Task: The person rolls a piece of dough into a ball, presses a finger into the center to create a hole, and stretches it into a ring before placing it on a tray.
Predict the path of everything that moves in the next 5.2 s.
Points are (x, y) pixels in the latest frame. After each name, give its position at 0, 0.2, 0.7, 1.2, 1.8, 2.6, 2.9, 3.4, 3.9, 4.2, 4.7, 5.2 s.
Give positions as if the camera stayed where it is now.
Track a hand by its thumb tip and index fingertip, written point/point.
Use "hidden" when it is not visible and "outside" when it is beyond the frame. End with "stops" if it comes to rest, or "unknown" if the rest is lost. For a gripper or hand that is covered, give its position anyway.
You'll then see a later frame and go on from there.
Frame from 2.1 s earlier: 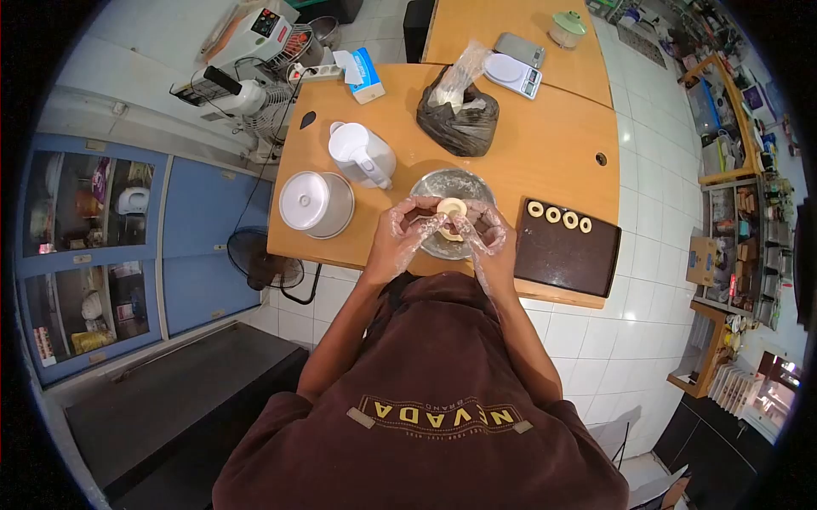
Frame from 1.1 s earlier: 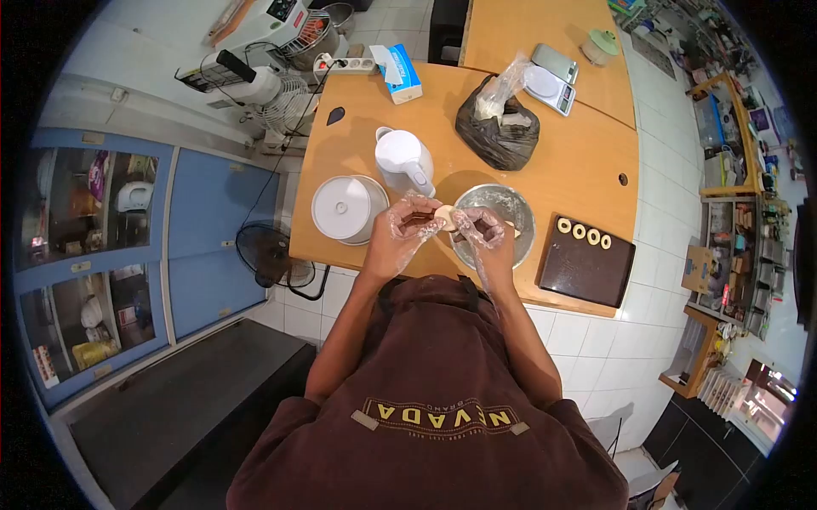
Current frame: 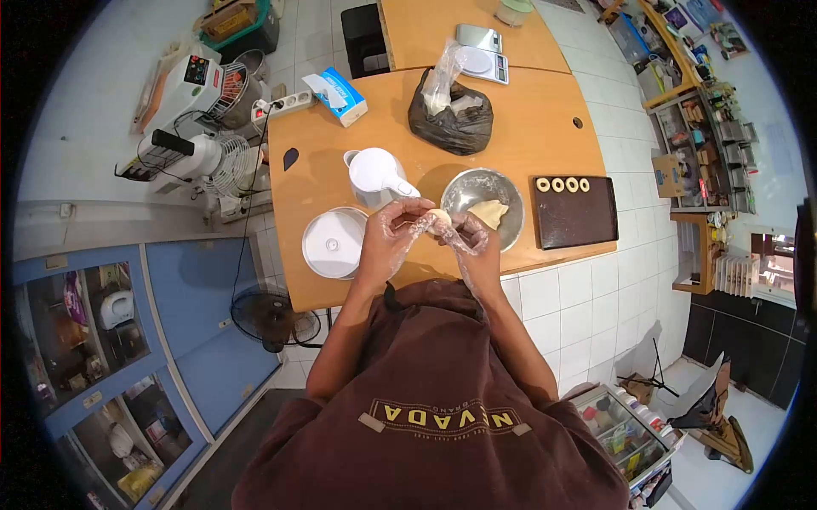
small round piece of dough: (439, 219) (435, 221) (445, 238) (445, 236) (442, 238) (435, 241) (441, 235) (443, 234) (444, 227) (448, 233) stops
left hand: (428, 222)/(429, 206) (425, 217)/(428, 204) (439, 231)/(446, 220) (437, 239)/(437, 218) (434, 241)/(437, 227) (430, 241)/(437, 225) (432, 239)/(436, 223) (434, 238)/(434, 221) (436, 238)/(440, 217) (438, 238)/(443, 222) (437, 233)/(441, 218) (437, 240)/(439, 222)
right hand: (440, 226)/(438, 221) (438, 230)/(436, 225) (451, 232)/(446, 231) (451, 240)/(447, 234) (450, 239)/(447, 235) (438, 248)/(433, 243) (447, 242)/(441, 243) stops

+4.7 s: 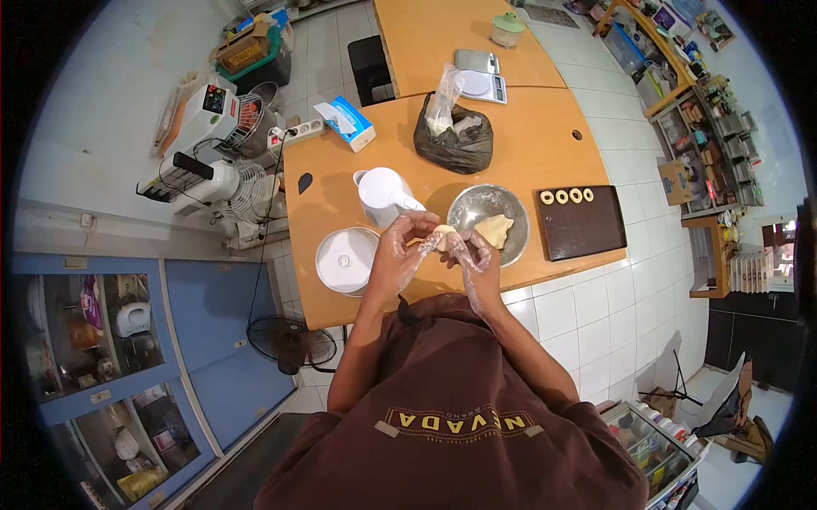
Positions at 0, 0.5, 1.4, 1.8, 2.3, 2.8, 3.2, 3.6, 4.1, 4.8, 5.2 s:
small round piece of dough: (444, 236) (446, 235) (447, 235) (448, 236) (447, 237) (456, 230) (461, 236) (451, 236) (437, 228) (440, 228) (448, 232)
left hand: (436, 234)/(439, 220) (436, 241)/(438, 224) (439, 243)/(440, 228) (438, 240)/(440, 229) (444, 248)/(449, 229) (444, 240)/(451, 223) (446, 241)/(453, 227) (443, 250)/(448, 226) (432, 241)/(440, 217) stops
right hand: (451, 240)/(445, 243) (450, 244)/(446, 245) (445, 244)/(442, 244) (446, 245)/(439, 247) (449, 246)/(442, 248) (452, 240)/(446, 238) (458, 243)/(448, 242) (448, 244)/(440, 241) (436, 236)/(432, 234) stops

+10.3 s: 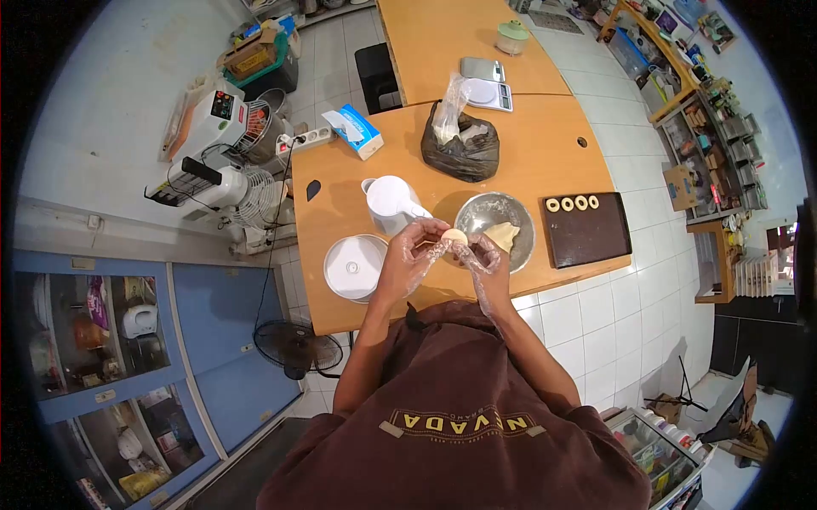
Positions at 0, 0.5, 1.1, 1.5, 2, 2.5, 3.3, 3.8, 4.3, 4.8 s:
small round piece of dough: (454, 238) (458, 241) (458, 240) (457, 240) (458, 231) (459, 232) (471, 241) (476, 246) (489, 228) (518, 209)
left hand: (445, 244)/(449, 230) (448, 248)/(450, 231) (451, 247)/(454, 229) (448, 242)/(451, 228) (449, 236)/(454, 222) (451, 238)/(455, 223) (463, 248)/(466, 227) (469, 250)/(472, 234) (486, 237)/(489, 216) (515, 211)/(519, 201)
right hand: (457, 248)/(457, 241) (456, 251)/(456, 245) (459, 248)/(459, 240) (454, 247)/(453, 240) (457, 241)/(457, 234) (461, 238)/(459, 235) (474, 250)/(473, 247) (480, 256)/(478, 251) (496, 238)/(492, 237) (521, 220)/(517, 214)

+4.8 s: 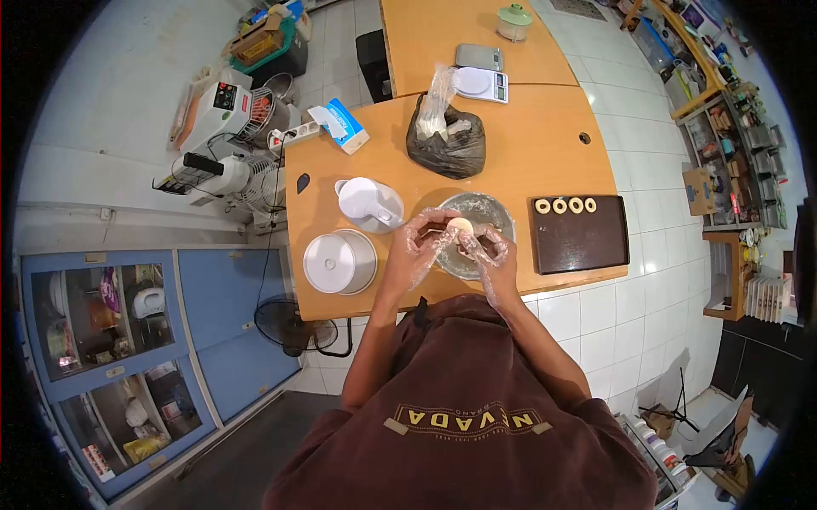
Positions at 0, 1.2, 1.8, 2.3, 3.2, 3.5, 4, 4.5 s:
small round piece of dough: (460, 228) (520, 219) (536, 231) (547, 232) (557, 238) (563, 233) (553, 234) (564, 235)
left hand: (452, 232)/(459, 220) (516, 228)/(516, 210) (533, 234)/(533, 218) (541, 238)/(542, 223) (552, 238)/(556, 229) (559, 242)/(561, 222) (547, 236)/(547, 223) (557, 243)/(555, 223)
right hand: (463, 239)/(463, 231) (521, 227)/(518, 220) (537, 238)/(534, 233) (546, 241)/(543, 235) (555, 246)/(553, 238) (560, 242)/(557, 236) (552, 248)/(550, 238) (563, 242)/(559, 236)

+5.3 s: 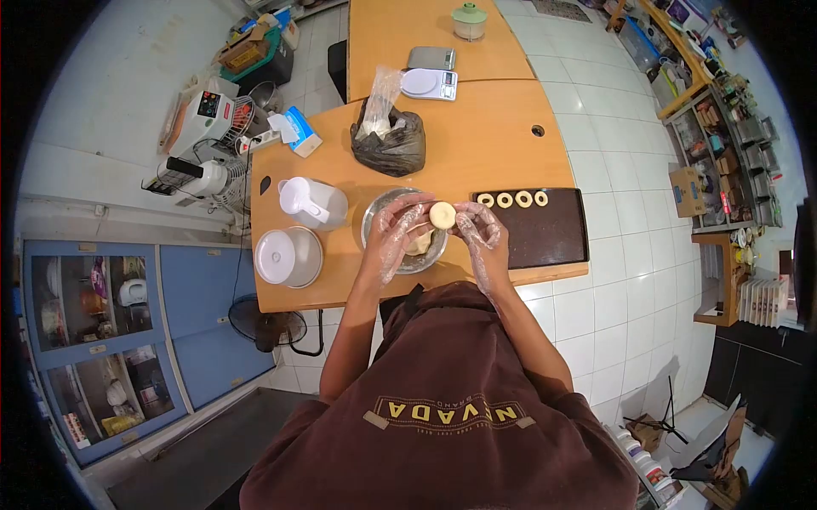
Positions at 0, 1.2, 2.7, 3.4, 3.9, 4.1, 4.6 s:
left hand: (417, 208)/(428, 197) (437, 234)/(438, 211) (443, 235)/(441, 221) (438, 240)/(440, 223) (437, 228)/(440, 219) (420, 219)/(424, 210) (423, 224)/(430, 216)
right hand: (459, 217)/(454, 209) (447, 235)/(454, 211) (449, 234)/(460, 203) (447, 239)/(456, 211) (444, 235)/(463, 200) (445, 233)/(461, 201) (455, 224)/(456, 209)

